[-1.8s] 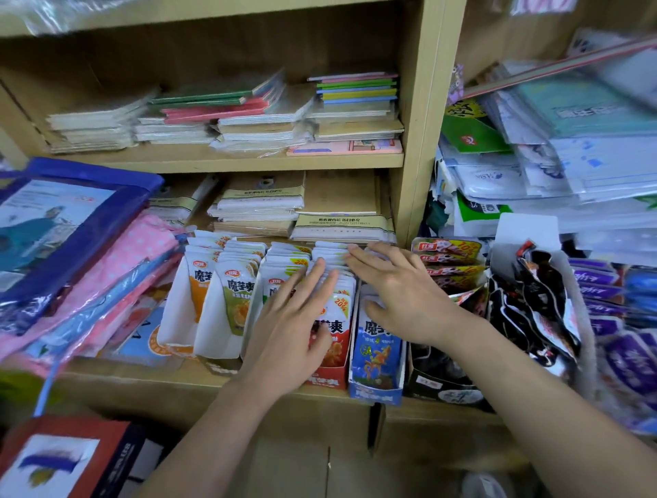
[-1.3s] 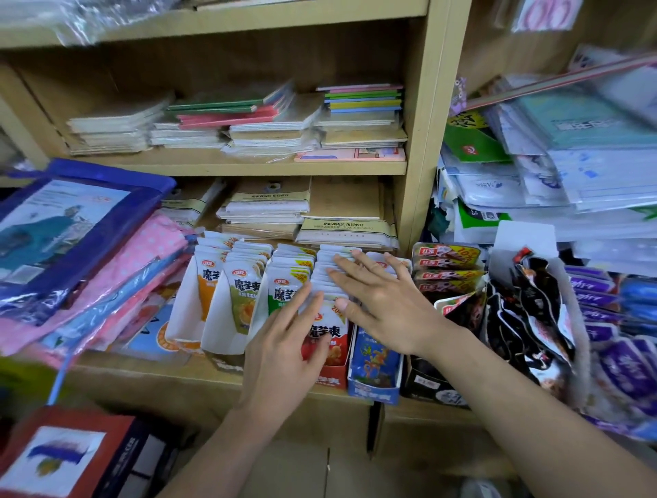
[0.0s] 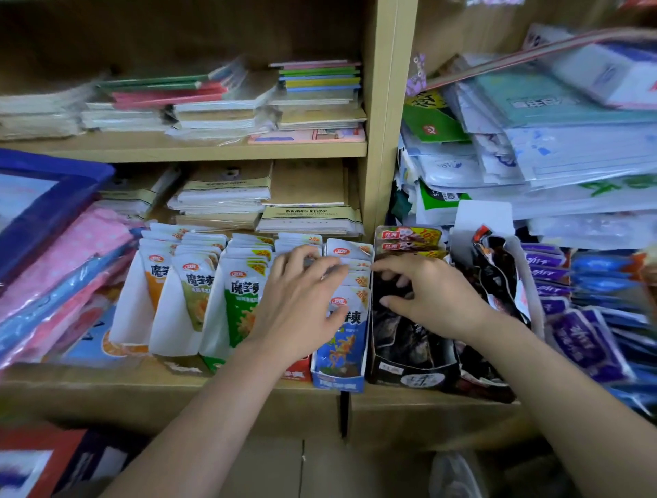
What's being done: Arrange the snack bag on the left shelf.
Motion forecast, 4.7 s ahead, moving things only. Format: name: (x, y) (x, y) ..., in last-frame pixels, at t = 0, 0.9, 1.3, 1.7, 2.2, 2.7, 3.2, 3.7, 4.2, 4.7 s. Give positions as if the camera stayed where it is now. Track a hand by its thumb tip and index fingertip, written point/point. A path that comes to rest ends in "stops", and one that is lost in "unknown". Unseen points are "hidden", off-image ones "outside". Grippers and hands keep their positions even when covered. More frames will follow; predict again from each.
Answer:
left hand: (346, 304)/(343, 265) (340, 331)/(340, 330) (337, 285)/(340, 283) (338, 310)/(340, 298) (344, 323)/(339, 302) (330, 316)/(329, 319) (327, 320)/(329, 323) stops
right hand: (380, 297)/(368, 261) (376, 278)/(364, 251) (375, 279)/(365, 264) (371, 278)/(364, 265) (364, 261)/(365, 266) (364, 260)/(363, 258) (371, 255)/(365, 260) (363, 258)/(364, 262) (368, 257)/(362, 259) (354, 304)/(350, 266)

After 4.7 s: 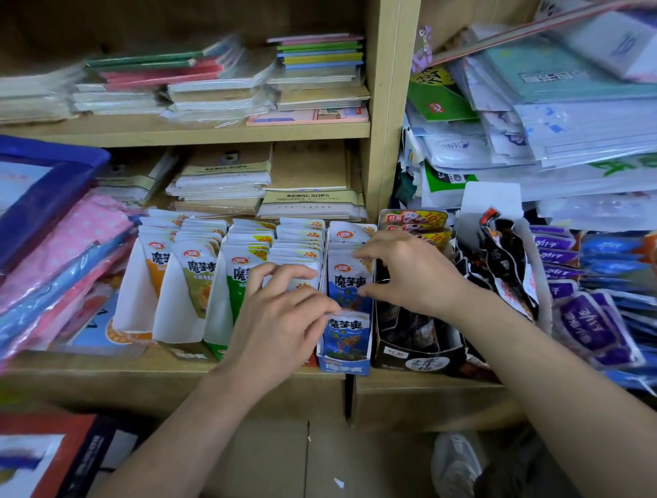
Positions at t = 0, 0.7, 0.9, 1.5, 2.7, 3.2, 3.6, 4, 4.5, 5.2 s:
blue konjac snack packet: hidden hidden hidden (352, 250) (408, 215) (355, 278) (350, 295) (352, 276) (353, 278) (349, 295)
left hand: (327, 307)/(333, 312) (344, 261)/(339, 253) (347, 270)/(340, 229) (340, 292)/(333, 281) (347, 245)/(340, 248) (342, 229)/(340, 225) (342, 222)/(342, 217) (351, 219)/(355, 217) (340, 248)/(343, 226) (359, 229)/(342, 233)
right hand: (358, 289)/(354, 251) (372, 267)/(358, 245) (367, 268)/(363, 230) (364, 240)/(360, 226) (468, 174)/(482, 181) (374, 256)/(385, 250) (361, 277)/(363, 269) (369, 262)/(369, 256) (373, 249)/(383, 208) (367, 236)/(372, 216)

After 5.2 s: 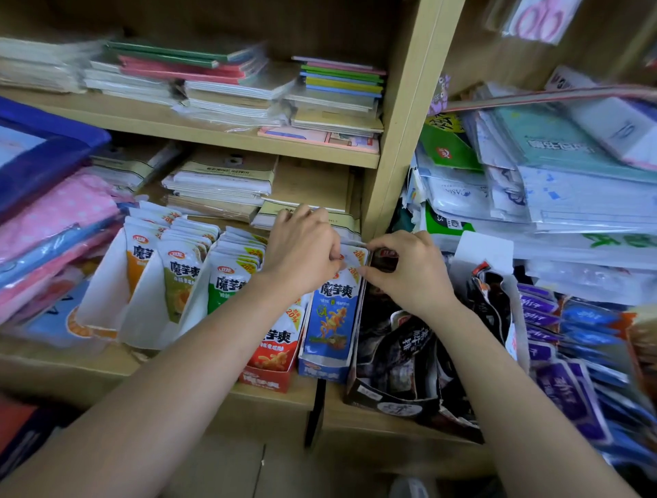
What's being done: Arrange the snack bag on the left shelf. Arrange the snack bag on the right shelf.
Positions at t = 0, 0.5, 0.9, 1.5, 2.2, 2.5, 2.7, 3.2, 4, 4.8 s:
brown veggie steak packet with yellow top: hidden hidden hidden hidden hidden hidden hidden hidden (412, 329) (399, 317)
brown veggie steak packet with yellow top: hidden hidden hidden hidden hidden hidden hidden (402, 356) (402, 356) (397, 371)
left hand: (352, 259)/(334, 259) (345, 269)/(336, 262) (342, 247)/(338, 246) (338, 251)/(347, 234) (318, 365)/(322, 348) (288, 396)/(315, 357) (272, 390)/(310, 363) (315, 413)/(331, 374) (403, 446)/(404, 423) (377, 296)/(381, 298)
right hand: (359, 267)/(367, 247) (361, 275)/(365, 248) (358, 269)/(365, 239) (361, 258)/(362, 243) (326, 313)/(331, 273) (342, 291)/(346, 246) (342, 294)/(340, 250) (448, 409)/(439, 370) (444, 422)/(453, 403) (414, 361)/(428, 351)

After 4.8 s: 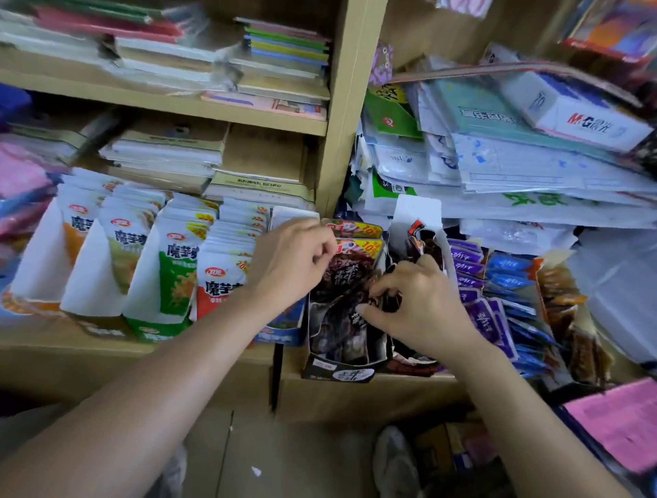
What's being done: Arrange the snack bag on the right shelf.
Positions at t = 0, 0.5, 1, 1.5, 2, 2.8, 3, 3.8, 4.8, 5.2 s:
brown veggie steak packet with yellow top: (347, 271) (353, 268) (347, 262) (362, 258) (346, 268) (335, 265) (337, 269) (346, 272) (337, 279) hidden
brown veggie steak packet with yellow top: (347, 319) (360, 316) (357, 316) (357, 317) (361, 310) (351, 286) (358, 298) (362, 302) (378, 241) (344, 278)
left hand: (327, 254)/(330, 254) (352, 296)/(340, 283) (332, 252)/(332, 251) (342, 262)/(328, 259) (343, 252)/(339, 245) (341, 234)/(348, 236) (355, 274)/(351, 248) (331, 250)/(339, 230) (325, 245)/(332, 222) (321, 260)/(324, 224)
right hand: (360, 307)/(373, 298) (395, 286)/(392, 263) (388, 280)/(389, 262) (393, 281)/(391, 270) (399, 271)/(394, 262) (398, 250)/(381, 230) (378, 262)/(361, 243) (386, 271)/(390, 269) (421, 234)/(418, 239) (385, 276)/(378, 281)

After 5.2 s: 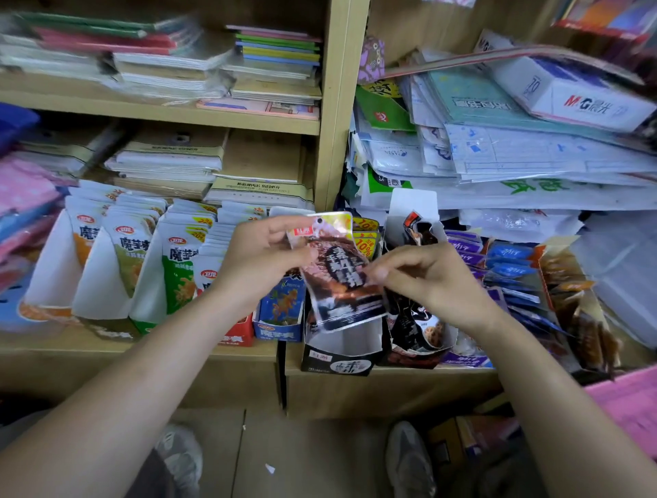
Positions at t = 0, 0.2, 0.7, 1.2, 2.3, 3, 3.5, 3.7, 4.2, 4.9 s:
brown veggie steak packet with yellow top: (337, 272) (313, 246) (329, 239) (332, 272) (341, 293) (341, 293) hidden hidden hidden hidden
brown veggie steak packet with yellow top: (336, 306) (336, 306) (336, 306) (336, 309) (377, 208) (306, 251) (345, 273) (344, 275) (338, 311) (341, 311)
left hand: (315, 256)/(317, 220) (306, 246)/(302, 195) (317, 238)/(313, 189) (324, 256)/(339, 232) (333, 247)/(314, 224) (307, 226)/(302, 230) (346, 252)/(334, 253) (347, 258)/(341, 237) (333, 269)/(331, 238) (333, 296)/(327, 282)
right hand: (378, 269)/(372, 274) (366, 285)/(362, 245) (365, 273)/(367, 218) (348, 300)/(347, 277) (403, 232)/(402, 229) (366, 266)/(380, 216) (376, 247)/(382, 227) (373, 252)/(376, 248) (356, 279)/(358, 253) (369, 267)/(369, 252)

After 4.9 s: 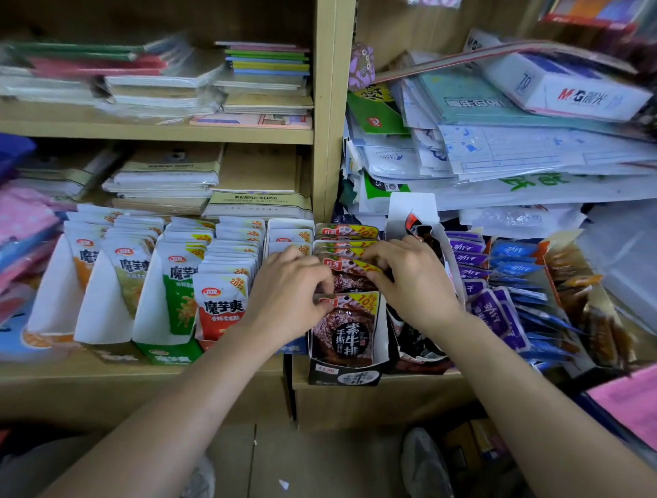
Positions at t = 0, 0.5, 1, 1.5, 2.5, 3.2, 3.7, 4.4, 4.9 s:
brown veggie steak packet with yellow top: (345, 329) (345, 329) (347, 296) (350, 302) (349, 299) (352, 288) stops
brown veggie steak packet with yellow top: (349, 275) (349, 265) (415, 182) (370, 224) (349, 245) hidden hidden hidden hidden
black snack packet: hidden hidden hidden hidden hidden hidden (417, 253) (427, 251) (461, 246)
left hand: (337, 306)/(329, 292) (322, 241)/(319, 239) (341, 286)/(337, 231) (338, 292)/(332, 265) (338, 288)/(329, 253) (337, 291)/(342, 250) (338, 284)/(340, 256) (413, 334)/(412, 302) (417, 302)/(410, 283)
right hand: (371, 274)/(370, 259) (374, 250)/(370, 234) (466, 187)/(459, 202) (417, 214)/(413, 234) (381, 222)/(368, 215) (362, 290)/(358, 246) (408, 271)/(401, 249) (438, 286)/(444, 237) (494, 250)/(486, 237)

